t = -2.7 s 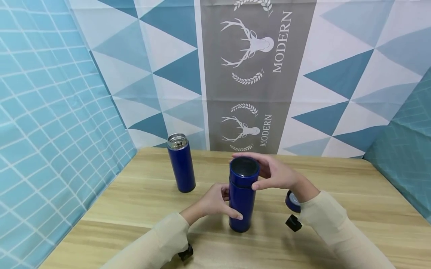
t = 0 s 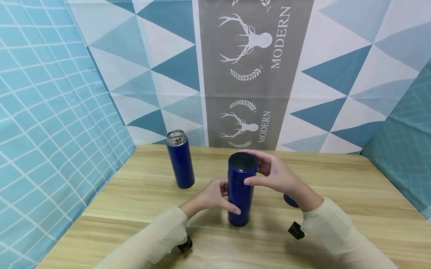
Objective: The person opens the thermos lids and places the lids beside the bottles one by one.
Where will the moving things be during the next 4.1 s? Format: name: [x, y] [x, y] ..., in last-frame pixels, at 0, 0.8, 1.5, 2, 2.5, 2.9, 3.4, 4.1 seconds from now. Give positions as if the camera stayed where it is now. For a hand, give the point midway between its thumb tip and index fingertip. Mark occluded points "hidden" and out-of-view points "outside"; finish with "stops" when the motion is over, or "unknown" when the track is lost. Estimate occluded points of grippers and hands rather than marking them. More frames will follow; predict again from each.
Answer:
blue thermos bottle: [240, 202] [240, 201] [240, 201] [239, 201] [240, 201] [240, 201] [239, 196] [229, 177]
blue thermos lid with black top: [242, 166] [242, 165] [242, 165] [242, 165] [243, 166] [242, 161] [254, 151] [268, 157]
left hand: [238, 200] [238, 200] [238, 199] [237, 197] [240, 194] [239, 192] [238, 191] [228, 174]
right hand: [239, 167] [239, 167] [239, 166] [240, 166] [241, 166] [241, 162] [252, 151] [266, 157]

